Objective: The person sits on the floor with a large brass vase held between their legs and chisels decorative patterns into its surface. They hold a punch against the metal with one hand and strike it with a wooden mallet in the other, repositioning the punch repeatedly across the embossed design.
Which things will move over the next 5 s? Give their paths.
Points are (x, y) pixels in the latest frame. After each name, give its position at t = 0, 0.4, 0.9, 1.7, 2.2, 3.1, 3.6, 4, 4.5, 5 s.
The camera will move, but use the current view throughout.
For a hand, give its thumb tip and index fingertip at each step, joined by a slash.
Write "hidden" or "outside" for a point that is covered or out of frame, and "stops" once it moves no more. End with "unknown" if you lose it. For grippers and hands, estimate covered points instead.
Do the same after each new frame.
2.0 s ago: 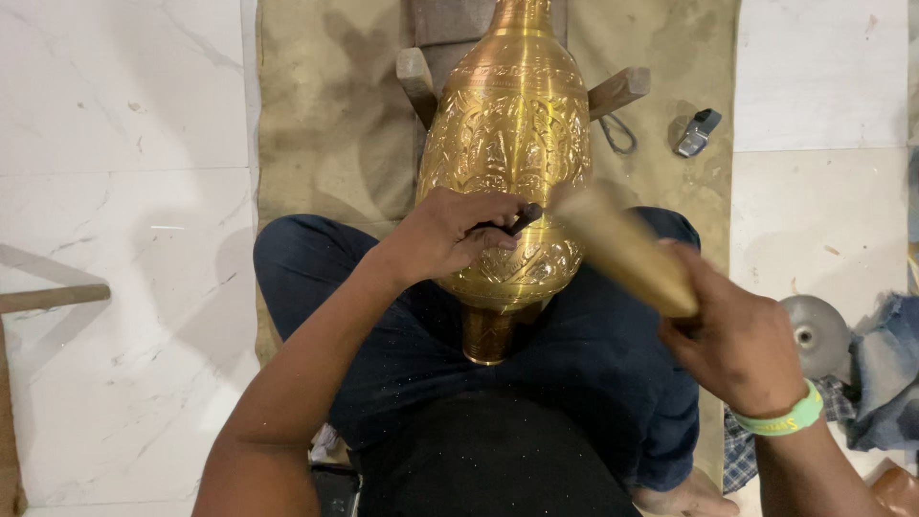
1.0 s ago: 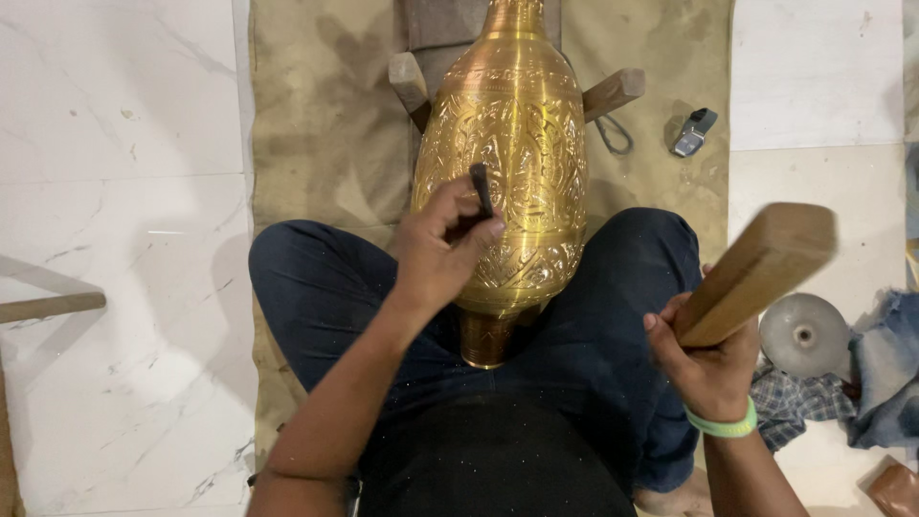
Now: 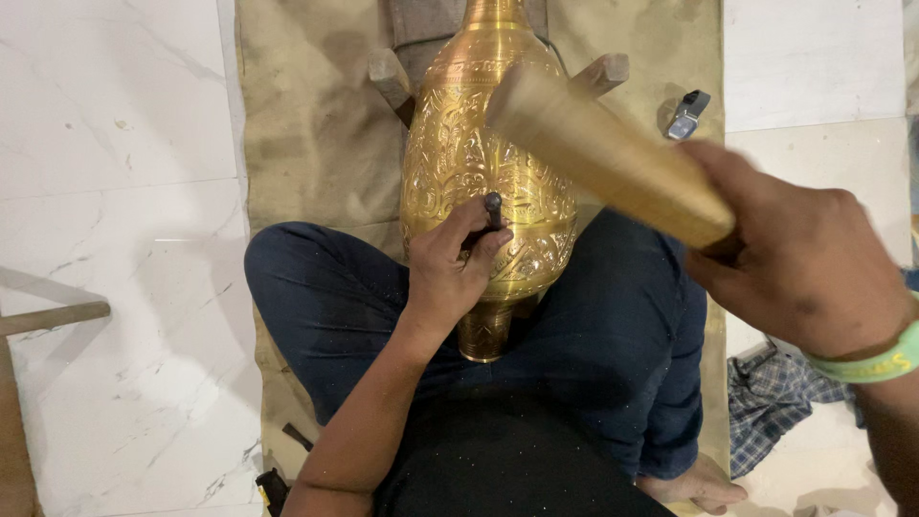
dark metal punch: (492, 211) (508, 213) (511, 206) (433, 175) (386, 157) (440, 298) (441, 302) (445, 293) (441, 306) (448, 291)
wooden mallet stick: (615, 161) (661, 183) (658, 237) (602, 218) (604, 215) (573, 261) (672, 258) (669, 276) (625, 267) (657, 255)
left hand: (509, 233)/(495, 201) (512, 240)/(505, 204) (500, 234)/(509, 203) (445, 120)/(455, 105) (389, 123)/(399, 112) (476, 262)/(452, 247) (473, 270)/(464, 267) (478, 271)/(456, 251) (476, 272)/(466, 263) (482, 268)/(462, 254)
right hand: (678, 249)/(672, 147) (685, 260)/(703, 168) (673, 298)/(698, 241) (540, 221)/(565, 172) (559, 208)/(570, 155) (614, 265)/(581, 216) (619, 262)/(545, 210) (616, 254)/(573, 199) (634, 270)/(573, 214) (647, 260)/(594, 194)

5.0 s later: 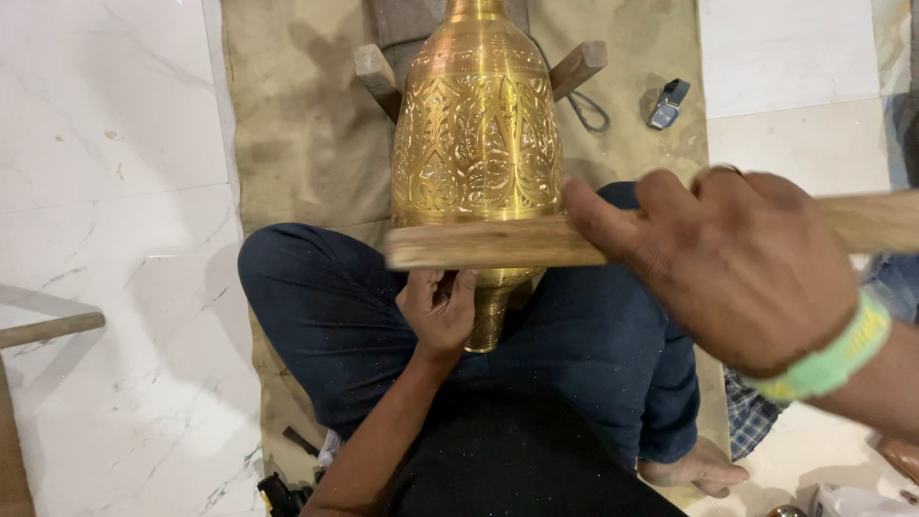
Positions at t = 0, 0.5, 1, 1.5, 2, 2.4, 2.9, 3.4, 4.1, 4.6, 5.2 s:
dark metal punch: (444, 286) (441, 294) (442, 291) (439, 298) (447, 285) (445, 291) (449, 283) (465, 265) (489, 239) (514, 251) (497, 249)
wooden mallet stick: (646, 236) (659, 251) (626, 239) (644, 249) (624, 234) (647, 248) (568, 226) (647, 263) (734, 253) (654, 256) (586, 267)
left hand: (476, 262)/(456, 249) (469, 269)/(463, 255) (475, 262)/(462, 259) (472, 267)/(462, 257) (482, 261)/(460, 261) (478, 265)/(463, 249) (477, 262)/(460, 256) (491, 271)/(469, 250) (484, 260)/(494, 225) (483, 250)/(521, 232) (490, 265)/(503, 242)
right hand: (637, 241)/(581, 179) (639, 242)/(573, 202) (646, 247)/(591, 181) (635, 238)/(595, 197) (652, 253)/(609, 180) (657, 251)/(605, 189) (644, 266)/(624, 173) (657, 268)/(633, 205) (632, 311)/(679, 278) (592, 321)/(633, 287) (610, 311)/(623, 266)

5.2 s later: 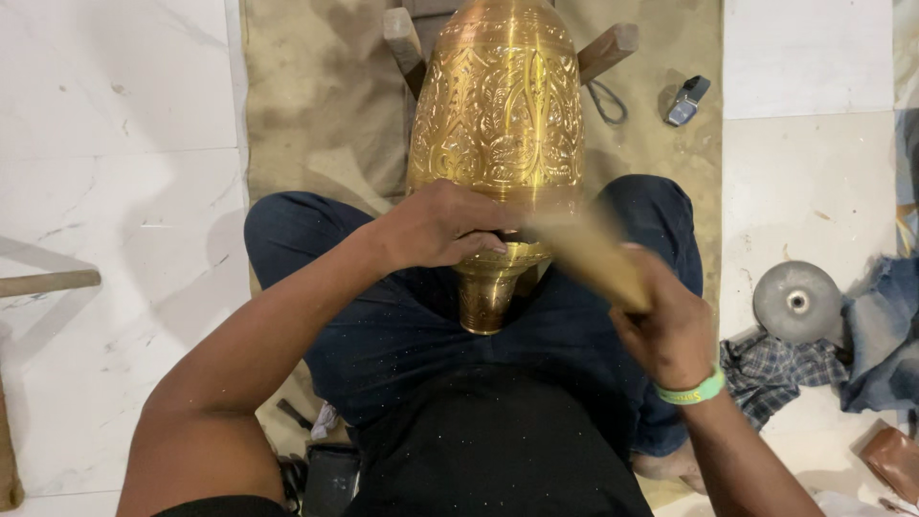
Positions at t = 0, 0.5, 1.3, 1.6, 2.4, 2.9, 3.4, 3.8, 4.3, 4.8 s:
dark metal punch: (507, 234) (519, 233) (517, 230) (512, 229) (501, 225) (504, 225) (489, 228) (487, 230) (493, 226) (474, 234)
wooden mallet stick: (593, 258) (622, 245) (629, 234) (583, 222) (573, 219) (637, 203) (574, 228) (552, 221) (569, 217) (556, 232)
left hand: (499, 250)/(514, 227) (501, 246)/(520, 220) (499, 241)/(516, 213) (496, 243)/(515, 214) (497, 243)/(511, 211) (492, 237)/(513, 208) (497, 243)/(506, 220) (495, 233)/(511, 209) (495, 239)/(511, 213) (497, 240)/(504, 216)
right hand: (614, 304)/(630, 259) (619, 286)/(650, 242) (623, 289)/(637, 254) (615, 283)/(640, 226) (627, 279)/(636, 218) (627, 275)/(642, 210) (622, 274)/(621, 221) (626, 271)/(632, 206) (624, 281)/(629, 216) (620, 281)/(624, 216)

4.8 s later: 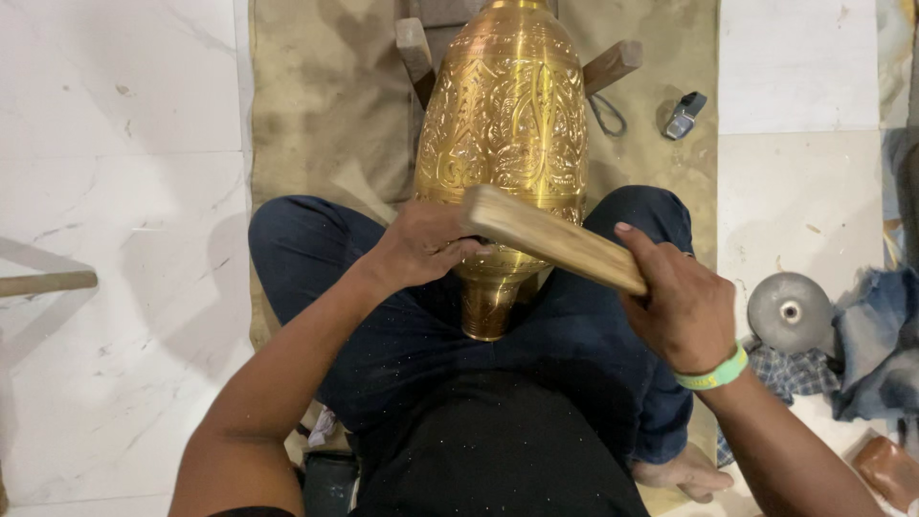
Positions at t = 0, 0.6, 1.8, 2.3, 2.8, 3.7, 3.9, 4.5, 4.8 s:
dark metal punch: (477, 240) (513, 214) (557, 248) (556, 244) (552, 247) (548, 234) (539, 232) (554, 232) (545, 230)
wooden mallet stick: (557, 240) (693, 225) (721, 267) (622, 245) (738, 259) (630, 233) (602, 231) (729, 209) (608, 225)
left hand: (499, 247)/(506, 223) (524, 236)/(521, 198) (531, 256)/(571, 237) (531, 248)/(570, 233) (528, 257)/(566, 230) (533, 251)/(559, 224) (531, 247)/(559, 220) stops
right hand: (619, 289)/(624, 225) (595, 275)/(643, 250) (599, 310)/(642, 269) (611, 309)/(660, 265) (621, 315)/(665, 269) (628, 311)/(657, 266) (629, 302)/(659, 257) (631, 302)/(663, 260) (635, 299)/(668, 245)

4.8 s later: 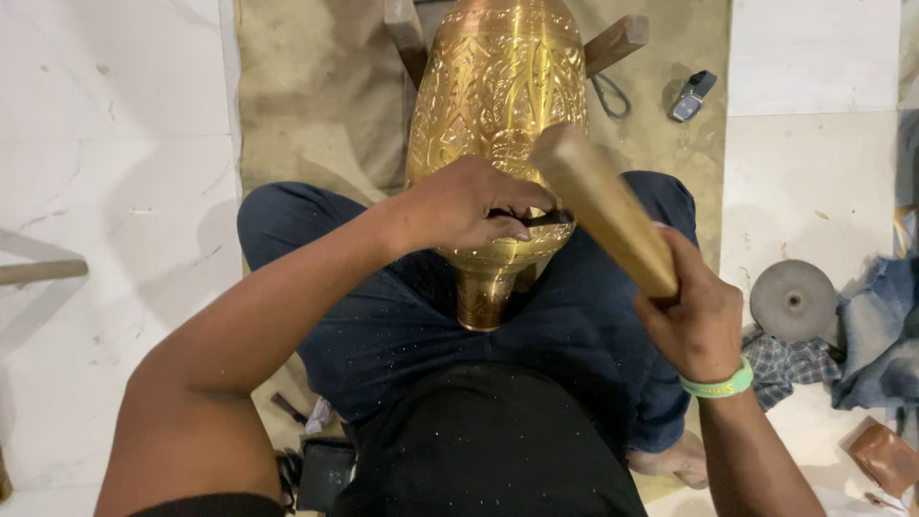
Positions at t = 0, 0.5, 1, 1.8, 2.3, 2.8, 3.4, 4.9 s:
dark metal punch: (543, 218) (544, 216) (547, 212) (541, 209) (542, 206) (522, 211) (536, 201) (527, 203)
wooden mallet stick: (609, 213) (633, 203) (741, 176) (625, 185) (698, 157) (587, 197) (668, 153) (601, 187)
left hand: (526, 239)/(555, 203) (526, 235)/(549, 204) (528, 233)/(551, 195) (523, 230)/(540, 196) (524, 228)/(541, 189) stops
right hand: (635, 288)/(670, 233) (635, 280)/(667, 223) (641, 284)/(671, 227) (646, 271)/(672, 202) (642, 269)/(674, 209) (646, 268)/(663, 203) (656, 271)/(667, 190) (670, 258)/(670, 177)

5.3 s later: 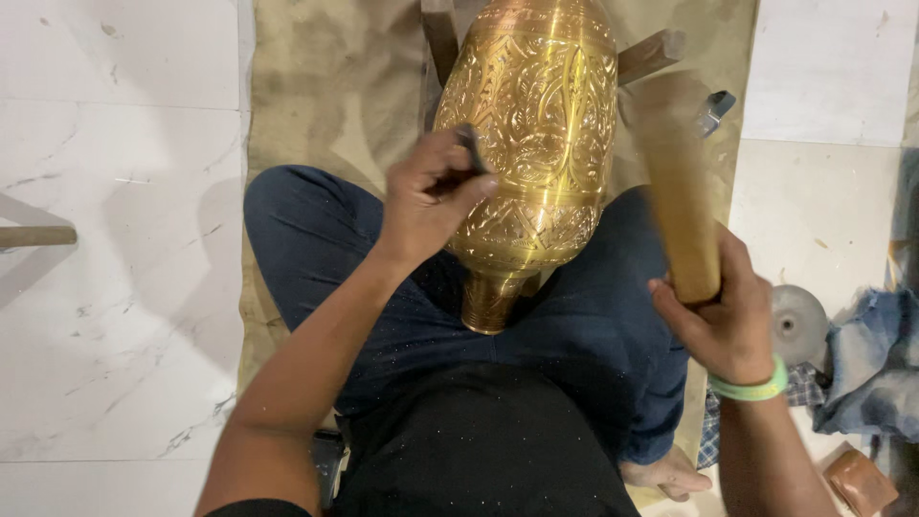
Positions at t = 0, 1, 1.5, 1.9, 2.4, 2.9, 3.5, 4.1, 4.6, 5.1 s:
dark metal punch: (471, 152) (545, 205) (553, 200) (552, 201) (550, 199) (549, 195) (540, 193) (537, 190) (527, 198) (525, 192)
wooden mallet stick: (679, 190) (603, 180) (662, 148) (612, 172) (653, 141) (619, 170) (638, 125) (651, 118) (592, 173) (596, 165)
left hand: (501, 191)/(488, 162) (542, 226)/(555, 185) (544, 227)/(557, 180) (541, 229)/(550, 187) (547, 228)/(553, 187) (544, 221)/(542, 193) (535, 219)/(541, 180) (534, 218)/(536, 177) (535, 216)/(528, 176) (532, 213)/(523, 174)
right hand: (656, 286)/(697, 228) (683, 250)/(698, 167) (679, 244)/(704, 166) (684, 248)/(696, 169) (680, 243)/(703, 161) (680, 244)/(680, 165) (684, 250)/(683, 159) (677, 241)/(696, 144) (687, 237)/(685, 157) (695, 230)/(679, 150)

